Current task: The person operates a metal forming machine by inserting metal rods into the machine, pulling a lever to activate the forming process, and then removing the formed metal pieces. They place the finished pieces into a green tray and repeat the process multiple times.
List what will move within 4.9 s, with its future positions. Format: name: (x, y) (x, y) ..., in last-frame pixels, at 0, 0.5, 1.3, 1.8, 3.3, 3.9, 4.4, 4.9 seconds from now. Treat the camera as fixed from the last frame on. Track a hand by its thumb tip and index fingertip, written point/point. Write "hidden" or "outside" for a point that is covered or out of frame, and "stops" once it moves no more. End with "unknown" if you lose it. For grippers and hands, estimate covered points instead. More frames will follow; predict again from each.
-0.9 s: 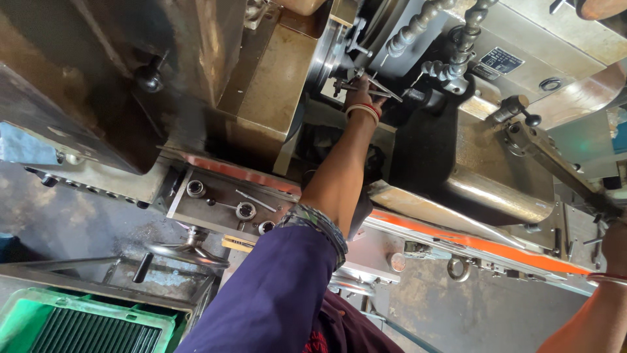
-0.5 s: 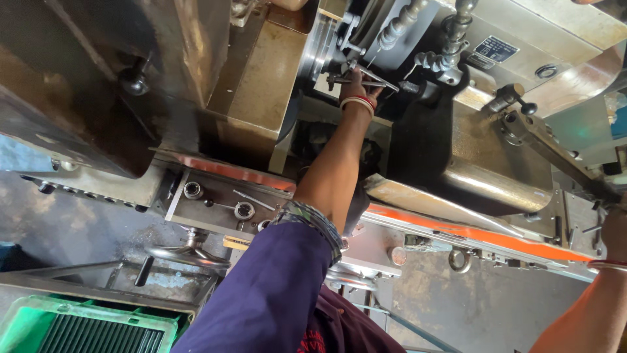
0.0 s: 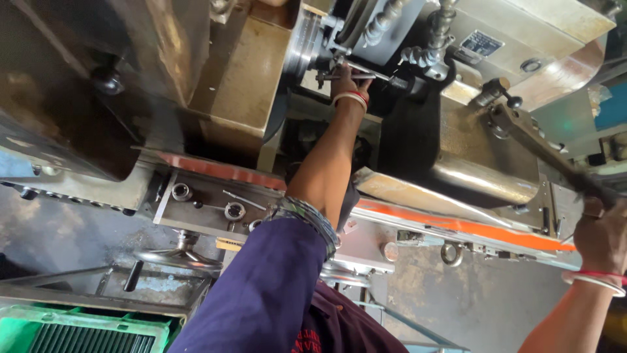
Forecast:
steel rod (first): (353, 76) (376, 108) (197, 232) (48, 335) outside hidden hidden hidden
long dark machine lever: (551, 157) (535, 137) stops
small metal rod clamp: (323, 77) (353, 69) (48, 289) (2, 340) hidden hidden hidden outside
short metal control handle: (409, 237) (416, 251) hidden hidden hidden hidden hidden (407, 247)
left hand: (341, 49)/(340, 47) (386, 73)/(387, 57) (52, 267)/(69, 279) outside/(22, 326) outside outside outside outside
right hand: (594, 204)/(599, 216) (379, 277)/(385, 267) (144, 265)/(152, 256) (48, 313)/(62, 327) outside outside outside outside

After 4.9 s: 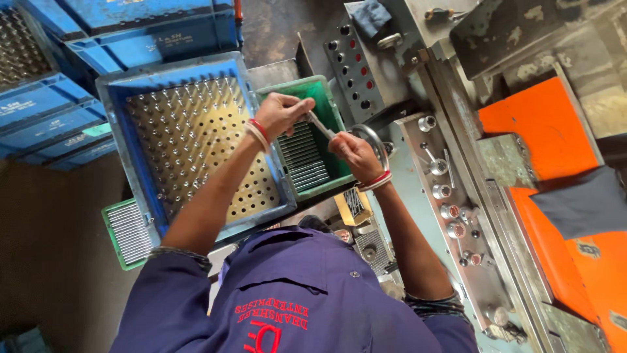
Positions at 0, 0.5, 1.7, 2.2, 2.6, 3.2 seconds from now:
steel rod (third): (322, 127) (354, 142) (380, 157) (288, 151) (339, 140) outside
small metal rod clamp: (298, 106) (352, 118) (371, 135) (356, 122) (348, 114) hidden
left hand: (307, 99)/(305, 115) (350, 107)/(355, 116) (393, 128)/(378, 146) (297, 119)/(294, 129) (357, 100)/(356, 101) outside
right hand: (335, 139)/(332, 146) (355, 158)/(366, 161) (383, 170)/(383, 196) (406, 257)/(398, 274) (412, 343)/(411, 346) outside

